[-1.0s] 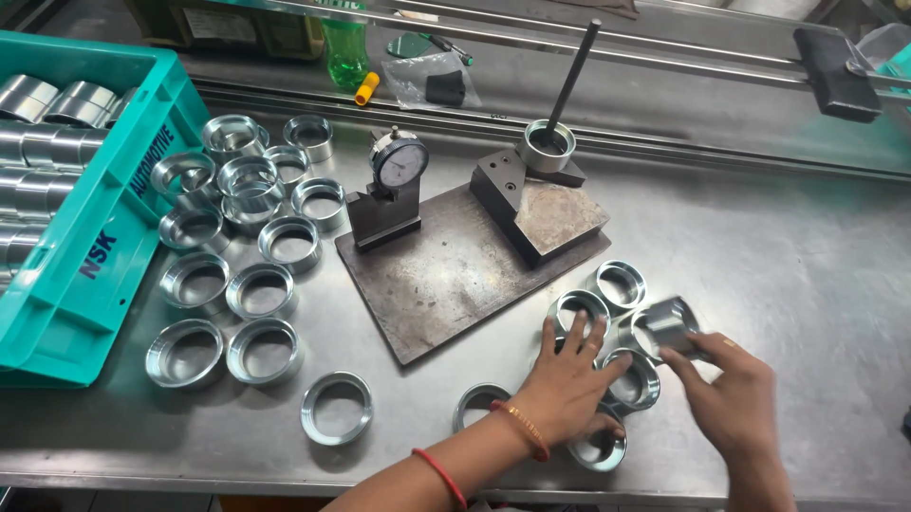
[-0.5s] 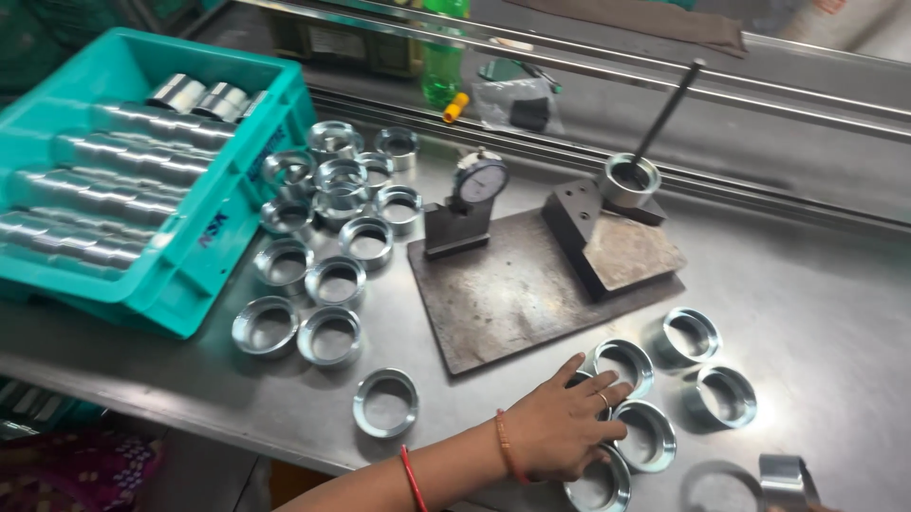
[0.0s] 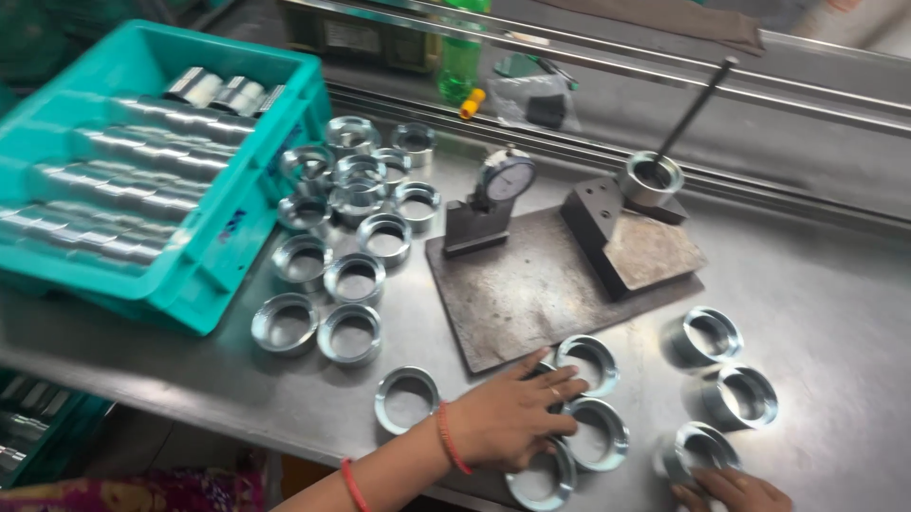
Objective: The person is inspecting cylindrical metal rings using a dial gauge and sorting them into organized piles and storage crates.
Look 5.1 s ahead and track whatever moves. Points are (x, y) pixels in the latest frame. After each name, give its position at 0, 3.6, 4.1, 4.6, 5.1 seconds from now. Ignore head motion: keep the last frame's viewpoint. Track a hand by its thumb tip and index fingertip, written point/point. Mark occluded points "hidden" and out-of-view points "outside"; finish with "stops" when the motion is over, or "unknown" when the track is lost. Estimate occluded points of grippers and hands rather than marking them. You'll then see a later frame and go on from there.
teal crate with plastic liner: hidden hidden outside (121, 153) (156, 153)
steel ring: (587, 366) hidden (595, 338) stops
steel ring: (743, 397) hidden hidden hidden (724, 388)
steel ring: (592, 434) hidden hidden (595, 394) (595, 394)
steel ring: (539, 474) hidden hidden (539, 421) (539, 421)
steel ring: (697, 455) hidden hidden (658, 398) (658, 398)
steel ring: (539, 381) (540, 360) stops

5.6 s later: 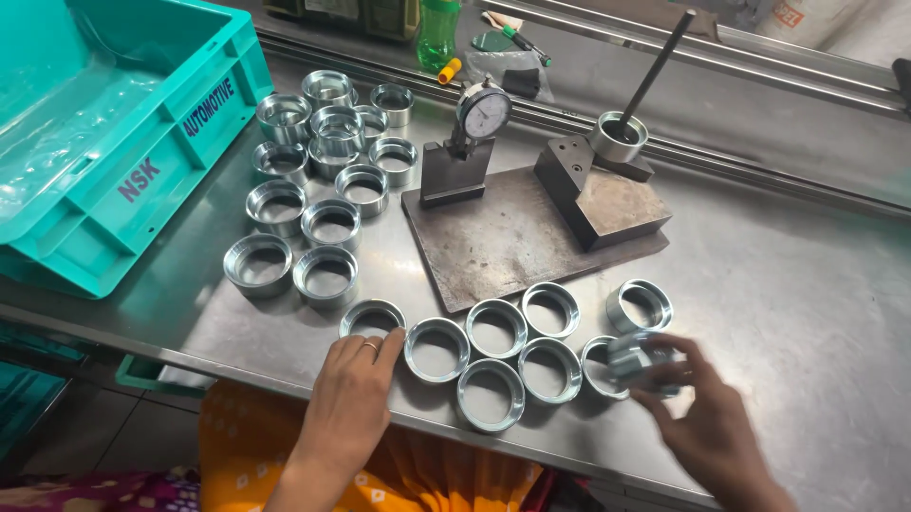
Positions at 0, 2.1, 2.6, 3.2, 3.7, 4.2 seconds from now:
steel ring: (372, 326) (330, 330) (44, 220) (182, 235) (165, 266) hidden
steel ring: (437, 350) (437, 350) (214, 254) hidden hidden hidden
steel ring: (648, 363) hidden hidden (466, 284) (136, 267) (167, 242)
steel ring: (605, 367) hidden hidden hidden (271, 296) (269, 278)
left hand: (370, 381)/(397, 327) (373, 349)/(373, 304) (152, 232)/(137, 193) (251, 253)/(256, 228) (236, 313)/(251, 267) (234, 303)/(230, 224)

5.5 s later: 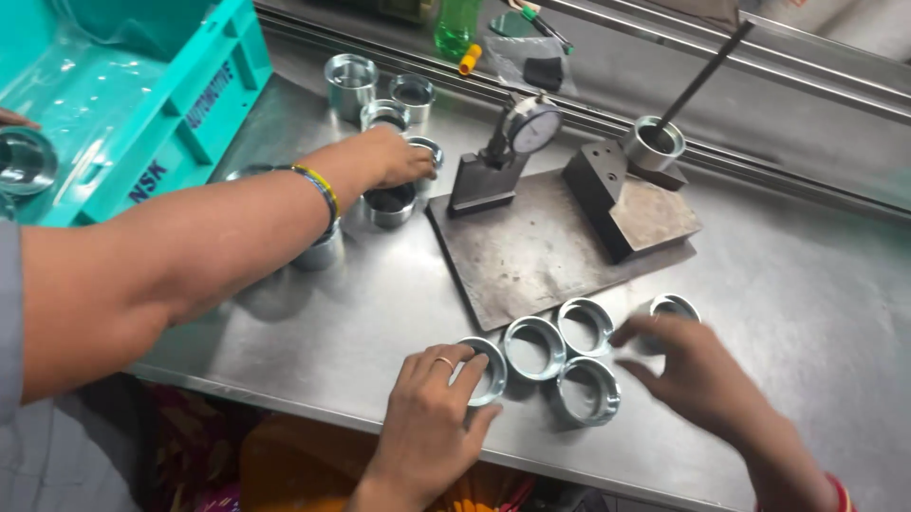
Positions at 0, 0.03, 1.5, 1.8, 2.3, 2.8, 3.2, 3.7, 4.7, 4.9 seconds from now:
steel ring: (584, 327) (584, 327) (596, 385) (589, 382) (577, 408) (425, 324) (417, 291) (415, 300) (286, 240) (282, 234)
steel ring: (672, 316) (672, 316) (672, 316) (672, 316) (672, 316) (672, 316) (672, 316) (667, 327) (393, 176) (388, 174)
steel ring: (587, 391) (587, 391) (605, 367) (596, 367) (586, 393) (426, 307) (416, 276) (414, 280) (284, 218) (284, 212)
steel ring: (477, 371) (478, 371) (542, 335) (498, 318) (425, 290) (355, 264) (360, 282) (346, 292) (220, 249) (221, 251)
steel ring: (534, 348) (534, 348) (546, 355) hidden hidden hidden hidden (348, 312) (226, 269) (227, 272)
left hand: (488, 405)/(478, 351) (500, 413)/(487, 351) (542, 382)/(534, 321) (543, 370)/(542, 311) (493, 404)/(493, 355) (371, 332)/(380, 272) (372, 333)/(408, 244) (395, 314)/(389, 306) (292, 264)/(263, 223) (295, 275)/(240, 196)
right hand: (612, 369)/(608, 335) (613, 390)/(608, 355) (592, 417)/(572, 341) (583, 413)/(564, 339) (574, 435)/(553, 375) (445, 345)/(400, 303) (438, 328)/(411, 270) (661, 362)/(669, 311) (401, 210)/(361, 154) (404, 211)/(348, 161)

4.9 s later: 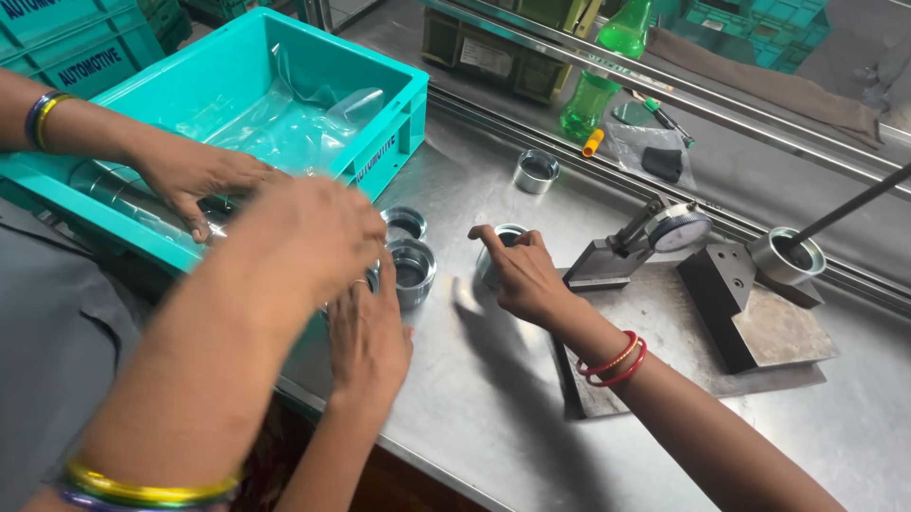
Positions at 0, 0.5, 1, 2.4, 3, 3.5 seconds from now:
steel ring: (505, 247) (484, 257) stops
steel ring: (535, 172) (496, 172) (456, 171) (403, 224) stops
left hand: (409, 328)/(383, 250) (420, 318)/(417, 300) (426, 320)/(423, 314) (426, 404)/(435, 397) (551, 410)/(540, 376) (640, 354)/(576, 316)
right hand: (513, 284)/(473, 231) (509, 173)/(514, 136) (459, 186)/(462, 134) (693, 501)/(697, 469) outside (764, 380)/(855, 330)

